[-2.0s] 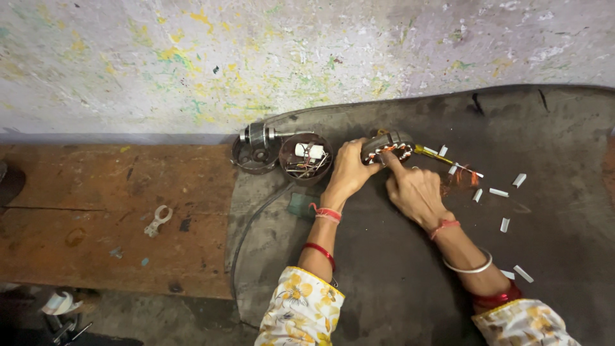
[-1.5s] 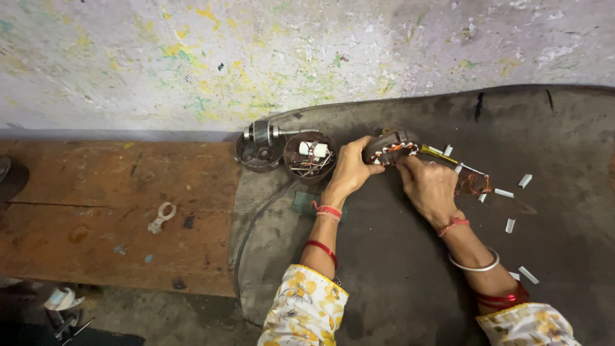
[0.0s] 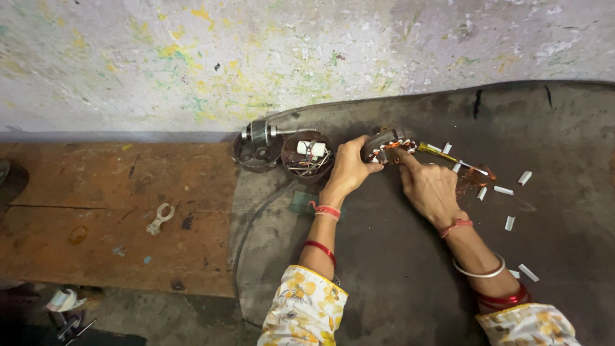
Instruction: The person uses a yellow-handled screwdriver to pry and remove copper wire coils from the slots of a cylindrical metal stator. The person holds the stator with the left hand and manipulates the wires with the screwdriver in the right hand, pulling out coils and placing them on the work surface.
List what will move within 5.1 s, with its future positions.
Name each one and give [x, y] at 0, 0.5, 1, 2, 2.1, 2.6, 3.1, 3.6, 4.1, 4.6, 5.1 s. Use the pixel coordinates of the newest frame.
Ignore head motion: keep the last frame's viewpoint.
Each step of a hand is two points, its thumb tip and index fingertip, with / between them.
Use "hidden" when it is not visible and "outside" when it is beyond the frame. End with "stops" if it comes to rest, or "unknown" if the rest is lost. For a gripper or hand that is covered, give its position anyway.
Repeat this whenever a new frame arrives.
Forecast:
tangled copper wire bundle: [473, 179] [472, 178] [471, 181] [468, 180] [469, 179] [469, 181] [467, 181] [468, 181] [487, 181] stops
right hand: [402, 167]/[398, 147] [399, 166]/[396, 155] [390, 169]/[392, 163] [388, 167]/[391, 161] [388, 168]/[390, 160] [388, 164]/[393, 163] [388, 161]/[391, 160] [393, 157]/[398, 158] [437, 151]/[441, 153] [459, 142]/[459, 143] [416, 171]/[411, 161]

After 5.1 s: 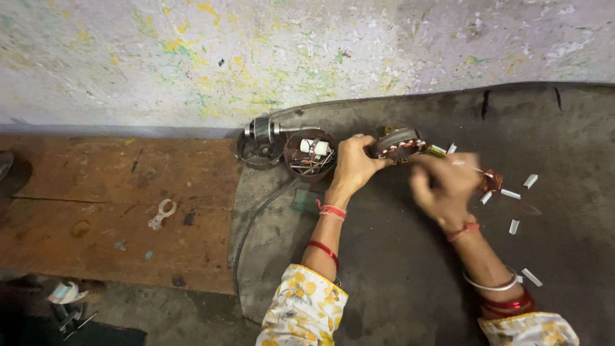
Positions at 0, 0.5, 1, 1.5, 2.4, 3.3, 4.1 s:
left hand: [392, 163]/[377, 147] [382, 164]/[378, 147] [381, 165]/[377, 142] [382, 170]/[376, 140] [381, 164]/[378, 141] stops
right hand: [420, 169]/[415, 160] [399, 163]/[400, 158] [415, 152]/[417, 147] [396, 163]/[401, 157] [389, 172]/[393, 162] [389, 167]/[390, 153] [435, 155]/[433, 154]

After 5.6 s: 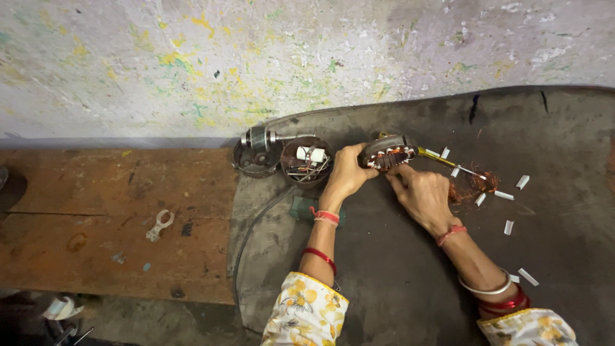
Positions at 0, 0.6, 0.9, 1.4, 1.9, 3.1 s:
right hand: [393, 178]/[393, 173] [407, 166]/[411, 156] [391, 180]/[385, 156] [381, 174]/[382, 159] [416, 157]/[413, 167] [411, 166]/[410, 165]

